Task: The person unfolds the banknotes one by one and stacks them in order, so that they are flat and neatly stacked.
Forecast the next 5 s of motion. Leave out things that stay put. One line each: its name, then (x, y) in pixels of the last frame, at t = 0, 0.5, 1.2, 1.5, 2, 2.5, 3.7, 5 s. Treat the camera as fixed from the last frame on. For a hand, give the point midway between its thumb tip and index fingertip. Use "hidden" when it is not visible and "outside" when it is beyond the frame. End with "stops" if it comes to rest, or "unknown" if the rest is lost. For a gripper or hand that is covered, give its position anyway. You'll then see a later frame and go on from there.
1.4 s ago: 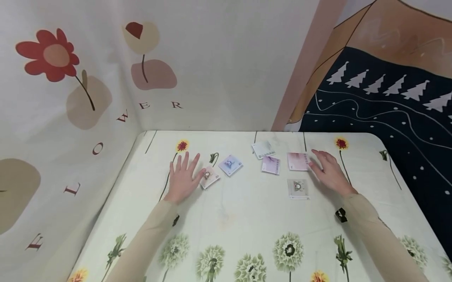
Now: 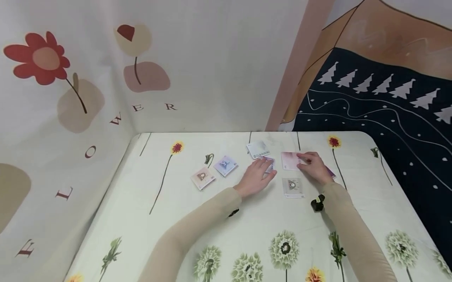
pink 100 banknote: (291, 161) (289, 160) (292, 160) (290, 164) (285, 161) (280, 163) (263, 165) (253, 178)
left hand: (269, 168) (281, 162) (283, 158) (281, 162) (275, 163) (268, 165) (256, 166) (237, 172)
right hand: (293, 160) (292, 160) (291, 160) (288, 163) (288, 162) (285, 161) (263, 157) (261, 171)

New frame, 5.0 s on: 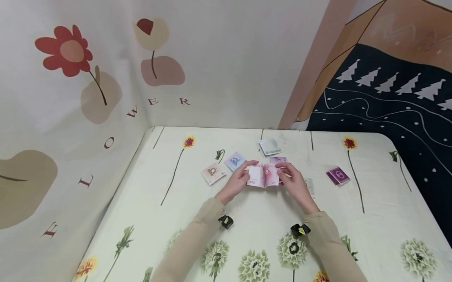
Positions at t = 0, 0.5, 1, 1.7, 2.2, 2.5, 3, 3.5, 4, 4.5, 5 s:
pink 100 banknote: (264, 175) (264, 179) (260, 180) (254, 183) (249, 190) (249, 189) (248, 190) (250, 194) (251, 196) (256, 197) (256, 197)
left hand: (248, 169) (242, 174) (236, 179) (229, 182) (224, 188) (223, 189) (223, 190) (224, 191) (224, 190) (233, 182) (239, 172)
right hand: (272, 169) (272, 176) (272, 177) (264, 181) (258, 187) (259, 187) (258, 189) (259, 191) (259, 191) (263, 181) (269, 161)

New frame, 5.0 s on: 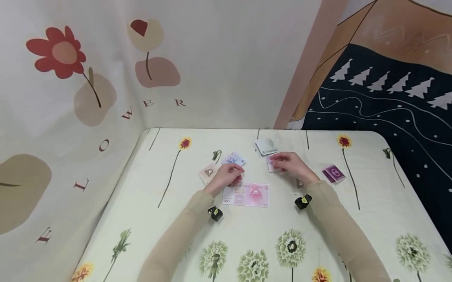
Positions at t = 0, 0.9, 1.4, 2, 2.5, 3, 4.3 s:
green 50 banknote: (266, 146) (265, 147) (264, 149) (264, 150) (264, 149) (263, 149) (261, 167)
left hand: (236, 173) (247, 162) (253, 153) (253, 147) (255, 147) (253, 145) (246, 160)
right hand: (266, 161) (265, 143) (264, 147) (264, 147) (261, 150) (259, 149) (264, 160)

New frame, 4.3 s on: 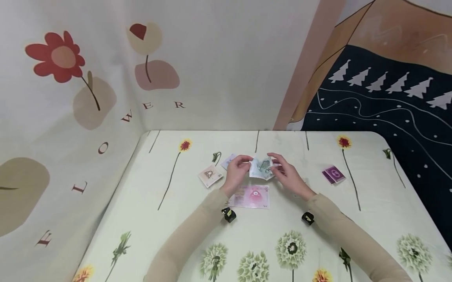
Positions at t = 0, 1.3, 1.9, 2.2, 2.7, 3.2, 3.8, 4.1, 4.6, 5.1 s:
green 50 banknote: (261, 168) (255, 173) (249, 177) (248, 180) (246, 184) (245, 186) (246, 188) (246, 189) (246, 191) (240, 194)
left hand: (246, 162) (230, 170) (225, 175) (224, 177) (223, 182) (223, 188) (223, 191) (224, 191) (224, 191) (214, 190)
right hand: (264, 161) (267, 171) (262, 175) (261, 178) (259, 183) (256, 188) (256, 192) (256, 192) (256, 194) (253, 192)

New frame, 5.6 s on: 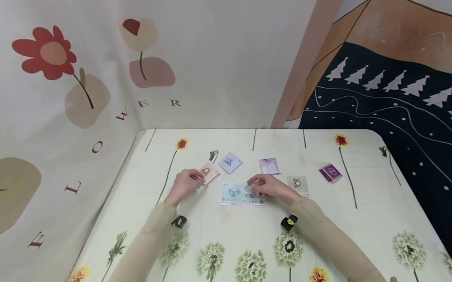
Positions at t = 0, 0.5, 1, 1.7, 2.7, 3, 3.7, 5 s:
orange-brown 20 banknote: (208, 173) (208, 173) (208, 174) (209, 174) (208, 175) (210, 176) (222, 174) (245, 178)
left hand: (197, 181) (192, 173) (196, 173) (196, 172) (198, 173) (205, 173) (215, 174) (222, 172)
right hand: (243, 188) (231, 181) (220, 181) (209, 176) (208, 172) (210, 170) (222, 166) (253, 172)

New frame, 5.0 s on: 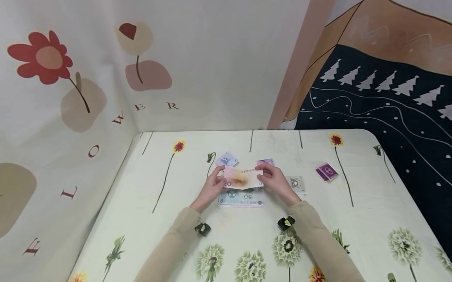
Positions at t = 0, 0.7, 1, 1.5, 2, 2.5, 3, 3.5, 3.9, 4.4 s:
orange-brown 20 banknote: (243, 179) (243, 178) (244, 180) (243, 181) (242, 185) (243, 190) (242, 193) stops
left hand: (220, 174) (217, 173) (220, 178) (219, 179) (218, 182) (217, 188) (217, 192) (218, 191) (219, 191) (222, 192)
right hand: (251, 173) (254, 175) (255, 175) (254, 176) (254, 180) (253, 185) (253, 189) stops

